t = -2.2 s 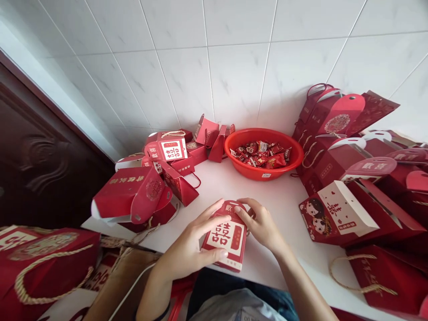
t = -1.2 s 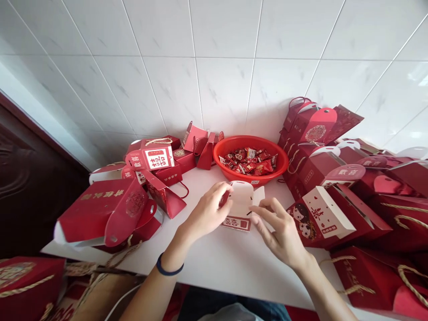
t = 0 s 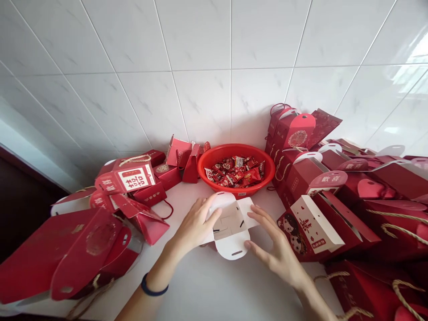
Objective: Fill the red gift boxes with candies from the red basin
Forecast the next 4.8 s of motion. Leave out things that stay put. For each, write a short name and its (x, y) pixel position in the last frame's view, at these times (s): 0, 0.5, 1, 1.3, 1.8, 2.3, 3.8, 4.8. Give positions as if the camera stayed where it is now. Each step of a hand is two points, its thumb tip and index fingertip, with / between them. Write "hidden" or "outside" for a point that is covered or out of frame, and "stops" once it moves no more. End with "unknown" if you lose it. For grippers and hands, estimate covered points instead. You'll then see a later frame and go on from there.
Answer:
handful of red wrapped candies: hidden hidden hidden (228, 167) (218, 169) (227, 174) stops
left hand: (217, 207)/(218, 195) (231, 181)/(236, 174) (232, 166)/(236, 162) (239, 159)/(240, 162) (227, 167)/(223, 166) (233, 183)/(230, 179) (242, 181)/(240, 177) (234, 183)/(232, 180)
right hand: (247, 240)/(246, 215) (261, 227)/(259, 215) (261, 225)/(258, 215) (265, 221)/(263, 213) (264, 223)/(261, 219) (261, 223)/(258, 223) (247, 234)/(240, 218) (247, 233)/(240, 228)

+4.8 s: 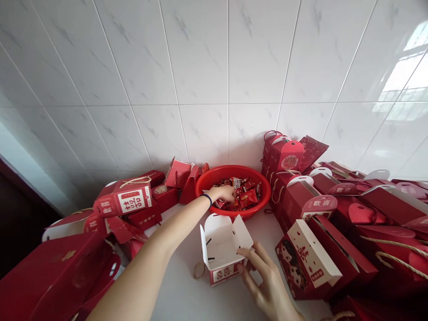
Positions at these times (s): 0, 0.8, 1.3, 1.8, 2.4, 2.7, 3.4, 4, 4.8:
red gift box with white double-happiness panel: (224, 251) (225, 251) (227, 254) (230, 254) (233, 254) (232, 252) (232, 254) (233, 265) (232, 256)
handful of red wrapped candies: (227, 196) (225, 191) (221, 231) (220, 243) (229, 254) (229, 254) hidden hidden hidden
left hand: (232, 205)/(230, 202) (232, 192)/(228, 194) (227, 224)/(225, 230) (238, 227)/(239, 230) (243, 221)/(231, 227) (221, 227)/(218, 218) (223, 248)/(217, 210) (222, 256)/(235, 241) (233, 268)/(240, 246)
right hand: (243, 262)/(236, 256) (243, 261)/(237, 256) (248, 251)/(239, 255) (250, 250)/(242, 244) (253, 250)/(245, 241) (250, 252)/(247, 239) (241, 268)/(241, 246) (240, 257)/(240, 246) (230, 272)/(236, 234)

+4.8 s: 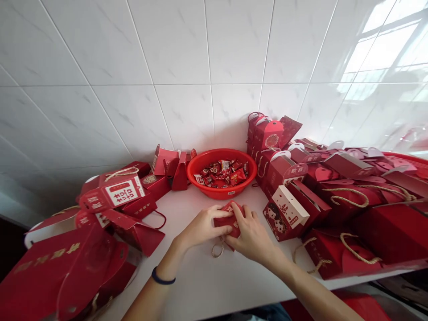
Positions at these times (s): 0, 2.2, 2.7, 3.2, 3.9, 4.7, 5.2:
red gift box with white double-happiness panel: (229, 223) hidden (325, 143) stops
red gift box with white double-happiness panel: (115, 192) (115, 192) (115, 192) (155, 210) (225, 244) (222, 231) (223, 216)
left hand: (232, 229)/(236, 213) (217, 222)/(220, 217) (136, 182)/(125, 171) unknown

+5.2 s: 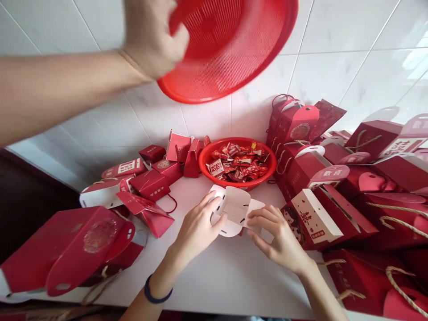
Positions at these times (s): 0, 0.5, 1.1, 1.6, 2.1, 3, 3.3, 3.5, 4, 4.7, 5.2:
handful of red wrapped candies: hidden hidden hidden (250, 156) (267, 158) (267, 157) (272, 156) (272, 155) (272, 156) (270, 153) (276, 152)
left hand: (223, 213)/(226, 199) (225, 214)/(228, 203) (249, 173)/(250, 167) (249, 162)/(247, 158) (243, 178)/(250, 175) (258, 158)/(267, 150) (248, 171)/(257, 172) (248, 176)/(248, 178) (255, 166)/(260, 167) (248, 162)/(255, 165) (248, 178)/(245, 177)
right hand: (250, 227)/(246, 224) (248, 215)/(247, 196) (255, 196)/(252, 191) (257, 155)/(260, 154) (270, 147)/(270, 152) (270, 150)/(269, 147) (277, 149)/(277, 149) (277, 150)/(277, 149) (276, 150)/(276, 149) (274, 146)/(275, 146) (278, 143)/(279, 143)

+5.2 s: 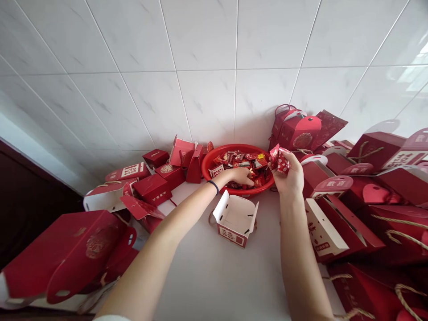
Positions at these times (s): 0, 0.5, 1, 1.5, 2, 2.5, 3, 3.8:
red gift box with white double-happiness panel: (235, 219) (235, 219) (234, 222) (234, 223) (235, 223) (233, 222) (232, 229) (225, 229)
handful of red wrapped candies: (279, 160) (270, 162) (237, 194) (232, 228) (232, 228) hidden hidden hidden
left hand: (250, 186)/(248, 184) (234, 201)/(243, 195) (218, 217)/(226, 200) (215, 223)/(225, 202) (223, 233)/(237, 218) (230, 228)/(226, 215) (229, 222)/(234, 208) (222, 223)/(226, 212)
right hand: (281, 152)/(282, 152) (270, 153)/(270, 153) (233, 197)/(229, 201) (235, 203)/(229, 201) (246, 222)/(243, 201) (236, 216)/(247, 204) (248, 212)/(241, 214) (259, 216)/(258, 223)

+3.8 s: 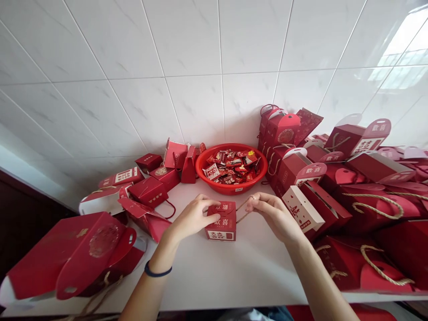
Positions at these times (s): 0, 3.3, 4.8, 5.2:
red gift box with white double-happiness panel: (221, 220) hidden hidden (387, 142)
dark red gift box with gold lettering and round emblem: (66, 255) (66, 255) hidden (221, 212)
left hand: (219, 215)/(221, 206) (202, 214)/(208, 213) unknown

